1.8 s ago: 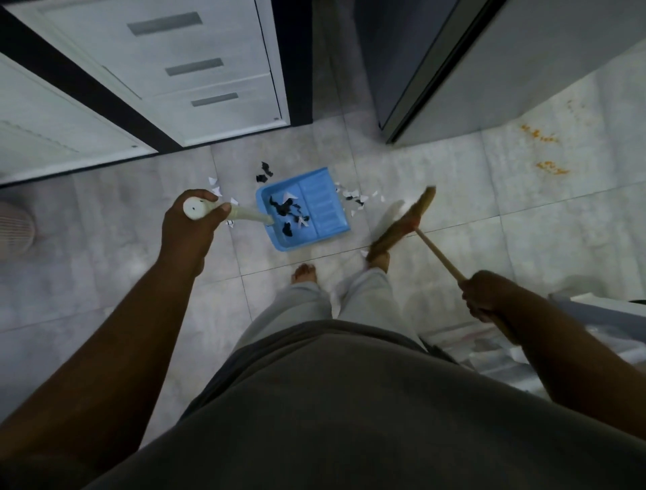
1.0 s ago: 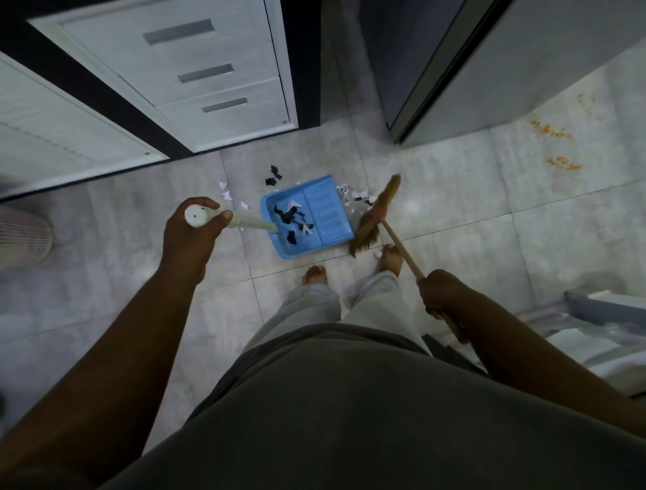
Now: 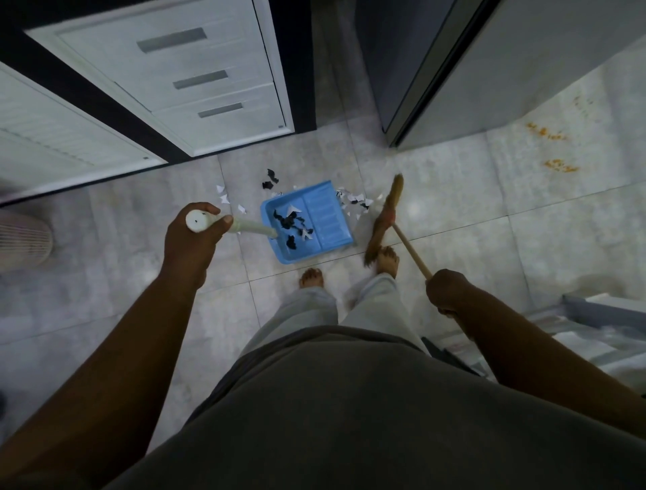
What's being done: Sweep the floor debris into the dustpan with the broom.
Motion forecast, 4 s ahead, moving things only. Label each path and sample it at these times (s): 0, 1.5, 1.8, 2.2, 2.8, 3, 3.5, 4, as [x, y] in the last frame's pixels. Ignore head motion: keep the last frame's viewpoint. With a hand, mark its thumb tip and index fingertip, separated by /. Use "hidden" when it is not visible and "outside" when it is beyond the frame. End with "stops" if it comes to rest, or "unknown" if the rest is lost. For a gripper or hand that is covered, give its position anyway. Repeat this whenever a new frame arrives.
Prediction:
blue dustpan with long white handle: [305, 222] [321, 236] [325, 248] [294, 263] [215, 268] [187, 278] [132, 291] [130, 314]
straw broom with wooden handle: [395, 226] [453, 212] [461, 212] [399, 232] [300, 181] [266, 189] [189, 187] [194, 227]
pile of black and white paper scraps: [354, 200] [354, 200] [354, 200] [320, 204] [300, 207] stops
left hand: [229, 221]/[219, 212] [249, 229]/[239, 223] [245, 255]/[237, 247] [222, 275]/[212, 270] [137, 302]/[128, 297] [111, 312]/[102, 307] [64, 341]/[48, 340] [52, 370]/[44, 371]
right hand: [427, 285]/[434, 296] [493, 291]/[484, 303] [487, 262]/[489, 265] [416, 266]/[421, 266] [329, 205]/[327, 206] [292, 211]/[288, 209] [246, 207]/[240, 213] [244, 236]/[238, 240]

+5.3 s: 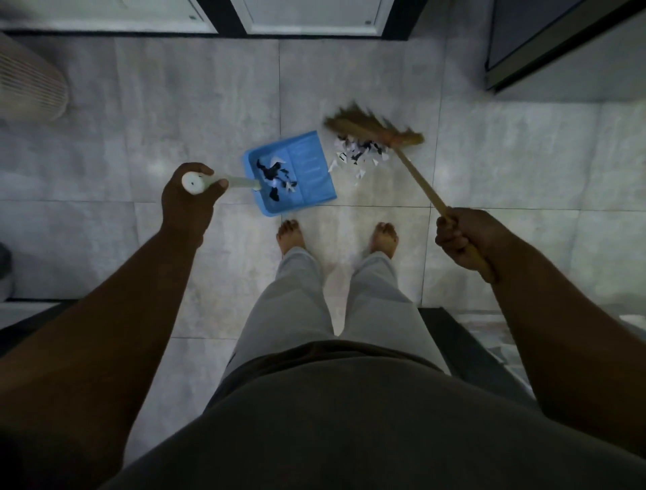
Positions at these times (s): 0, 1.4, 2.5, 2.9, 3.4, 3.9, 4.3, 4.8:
blue dustpan with long white handle: [289, 174] [281, 181] [280, 199] [246, 204] [211, 215] [267, 248] [313, 283] [329, 286]
straw broom with wooden handle: [401, 155] [429, 227] [353, 219] [360, 239] [272, 275] [364, 355] [365, 393] [381, 371]
pile of black and white paper scraps: [359, 153] [318, 179] [286, 198] [248, 203] [214, 216] [268, 248] [312, 281] [329, 284]
left hand: [227, 184]/[211, 175] [221, 187]/[207, 173] [203, 207]/[190, 189] [171, 193]/[162, 187] [147, 209]/[136, 197] [196, 217]/[195, 204] [257, 237]/[263, 230] [271, 237]/[277, 227]
right hand: [444, 215]/[447, 220] [442, 279]/[443, 287] [390, 282]/[393, 294] [379, 325]/[380, 339] [291, 381]/[278, 397] [341, 414]/[334, 429] [335, 408]/[332, 419] [336, 433]/[330, 447]

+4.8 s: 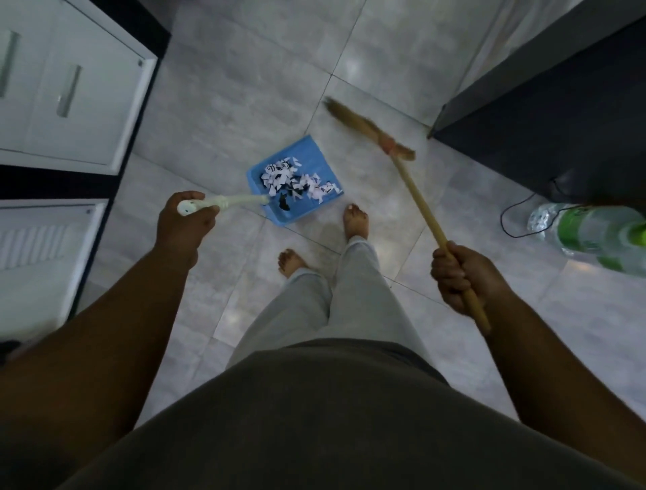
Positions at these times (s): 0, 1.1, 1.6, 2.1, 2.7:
blue dustpan with long white handle: [294, 181] [198, 175] [174, 186] [165, 215] [166, 269]
straw broom with wooden handle: [400, 166] outside [214, 132] [253, 101] [226, 262]
pile of black and white paper scraps: [295, 182] [195, 173] [168, 186] [162, 218] [163, 279]
left hand: [215, 209]/[203, 197] [139, 250]/[123, 246] [130, 254]/[115, 253] [126, 284]/[103, 278] [133, 337]/[116, 335]
right hand: [444, 244]/[446, 255] [305, 25]/[302, 23] [282, 147]/[279, 148] [334, 137]/[336, 142] [312, 276]/[311, 289]

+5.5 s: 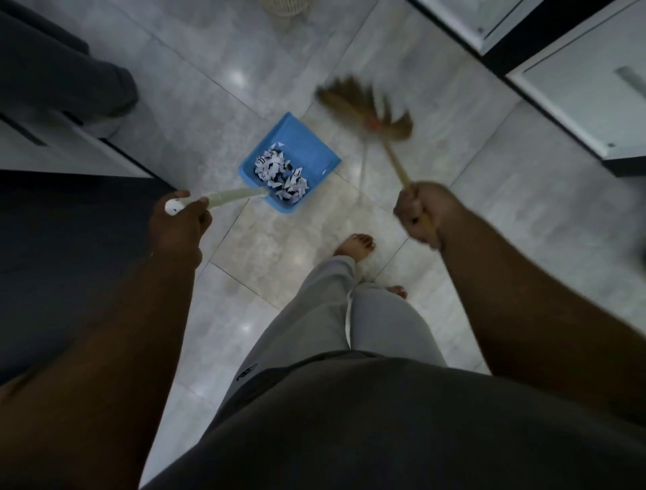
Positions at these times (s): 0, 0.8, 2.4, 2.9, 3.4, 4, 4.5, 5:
blue dustpan with long white handle: [288, 165] [425, 195] outside outside outside outside outside outside
straw broom with wooden handle: [388, 149] [594, 267] outside outside outside outside outside outside
pile of black and white paper scraps: [280, 175] [409, 194] outside outside outside outside outside outside
left hand: [203, 198]/[189, 192] [351, 168]/[345, 156] outside outside outside outside outside outside
right hand: [408, 195]/[413, 190] [565, 384]/[569, 409] outside outside outside outside outside outside

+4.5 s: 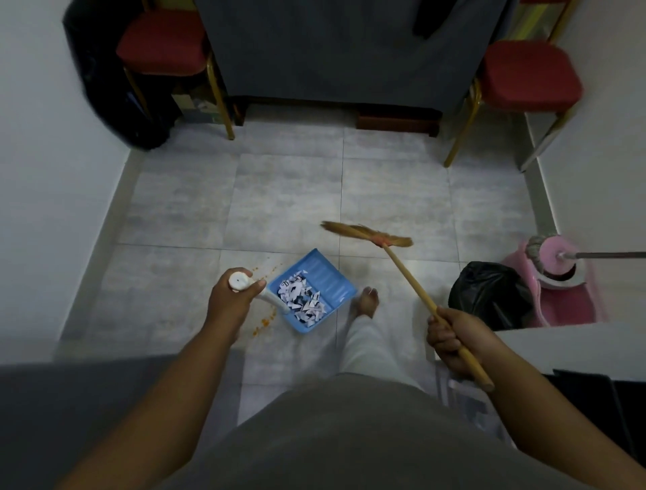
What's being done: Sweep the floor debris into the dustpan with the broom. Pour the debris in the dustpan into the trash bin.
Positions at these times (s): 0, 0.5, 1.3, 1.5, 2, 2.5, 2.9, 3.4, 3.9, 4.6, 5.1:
blue dustpan with long white handle: [309, 291] [358, 186] [433, 90] [449, 75] [486, 67] [513, 69] [540, 64] [586, 69] [618, 102] [617, 138] [600, 149]
straw broom with wooden handle: [394, 257] [429, 158] [522, 78] [524, 70] [525, 93] [534, 101] [498, 85] [483, 99] [495, 120] stops
pile of black and white paper scraps: [301, 298] [392, 126] outside outside outside outside outside outside outside outside outside
left hand: [263, 284]/[252, 279] [308, 162]/[300, 155] [402, 63]/[399, 57] [424, 46]/[423, 40] [471, 34]/[472, 28] [520, 36]/[526, 27] [557, 37]/[566, 30] [598, 46]/[617, 25] [584, 90]/[607, 77] [538, 113]/[544, 110] [501, 111]/[509, 108]
right hand: [435, 311]/[435, 321] [452, 179]/[443, 181] [555, 55]/[550, 56] [573, 49]/[574, 49] [605, 83]/[590, 91] [620, 110]/[605, 117] [550, 95]/[540, 99] [527, 120]/[518, 120] [517, 144]/[512, 145] [505, 138]/[500, 141] [509, 141]/[503, 142]

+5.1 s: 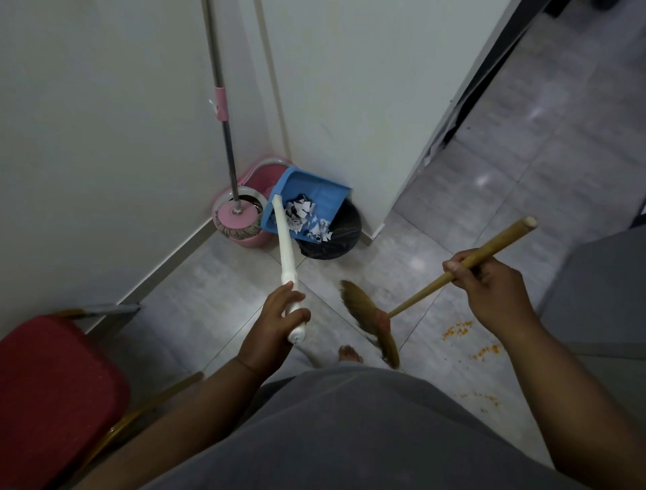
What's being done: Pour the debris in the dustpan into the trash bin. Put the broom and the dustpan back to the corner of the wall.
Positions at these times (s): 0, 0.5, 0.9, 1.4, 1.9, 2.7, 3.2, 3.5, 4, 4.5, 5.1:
blue dustpan with long white handle: [305, 207] [311, 212] [312, 215] [318, 207] [333, 200] [333, 197] [343, 196] [349, 222] [295, 277] [352, 343] outside
straw broom with wooden handle: [399, 309] [406, 320] [402, 324] [406, 326] [405, 330] [411, 332] [411, 332] [409, 334] [399, 329] [442, 445] outside
pile of black and white paper scraps: [305, 217] [313, 229] [315, 235] [321, 233] [331, 239] [331, 239] [331, 239] [331, 239] [331, 239] [331, 239] hidden
left hand: [303, 331]/[306, 322] [328, 360]/[315, 334] [308, 318]/[283, 288] [295, 343]/[288, 326] [279, 347]/[275, 318] [273, 346]/[269, 315] [274, 339]/[266, 302] [269, 260]/[274, 240] [326, 182]/[325, 160] [415, 276]/[426, 261] outside
right hand: [449, 262]/[448, 267] [454, 271]/[452, 274] [449, 273]/[447, 278] [452, 278]/[449, 280] [449, 280]/[447, 282] [451, 282]/[449, 284] [452, 284]/[450, 287] [452, 286]/[450, 288] [475, 305]/[472, 309] outside/[548, 485] outside

